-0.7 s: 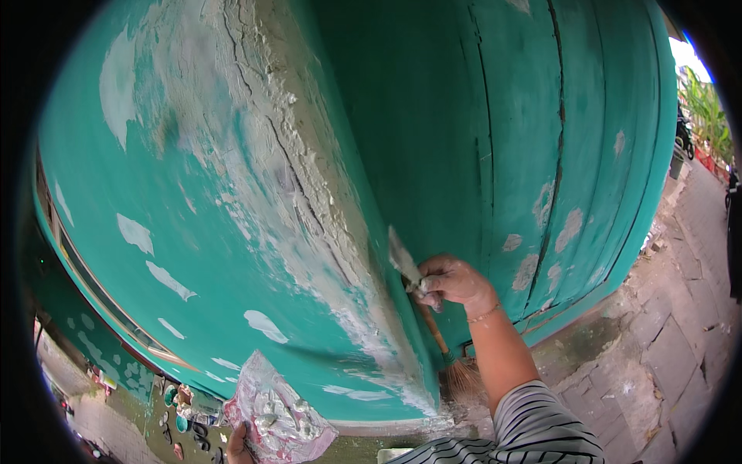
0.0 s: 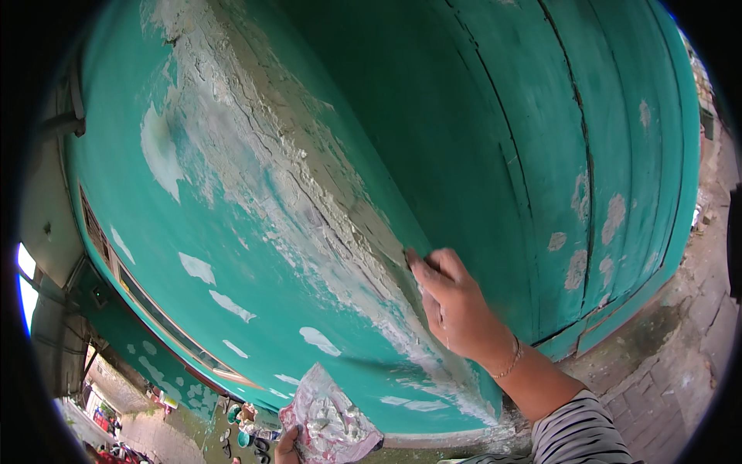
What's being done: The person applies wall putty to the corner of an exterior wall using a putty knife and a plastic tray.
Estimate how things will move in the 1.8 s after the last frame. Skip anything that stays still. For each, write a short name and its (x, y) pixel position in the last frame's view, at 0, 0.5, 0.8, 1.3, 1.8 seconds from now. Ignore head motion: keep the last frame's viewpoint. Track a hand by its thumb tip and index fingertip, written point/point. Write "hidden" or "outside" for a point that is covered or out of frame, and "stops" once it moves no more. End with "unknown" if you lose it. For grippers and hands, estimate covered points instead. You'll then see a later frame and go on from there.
metal putty knife: (408, 262) (401, 243) (432, 309) (434, 322) (392, 406)
red plastic tray with white putty: (328, 420) (337, 422) (334, 425) (341, 425) (378, 422)
left hand: (298, 429)/(310, 417) (301, 427)/(309, 411) (299, 432)/(307, 416) (303, 431)/(314, 414) (331, 425)/(347, 410)
right hand: (427, 291)/(405, 255) (424, 272)/(407, 237) (462, 337)/(449, 309) (468, 350)/(454, 329) (439, 402)/(404, 389)

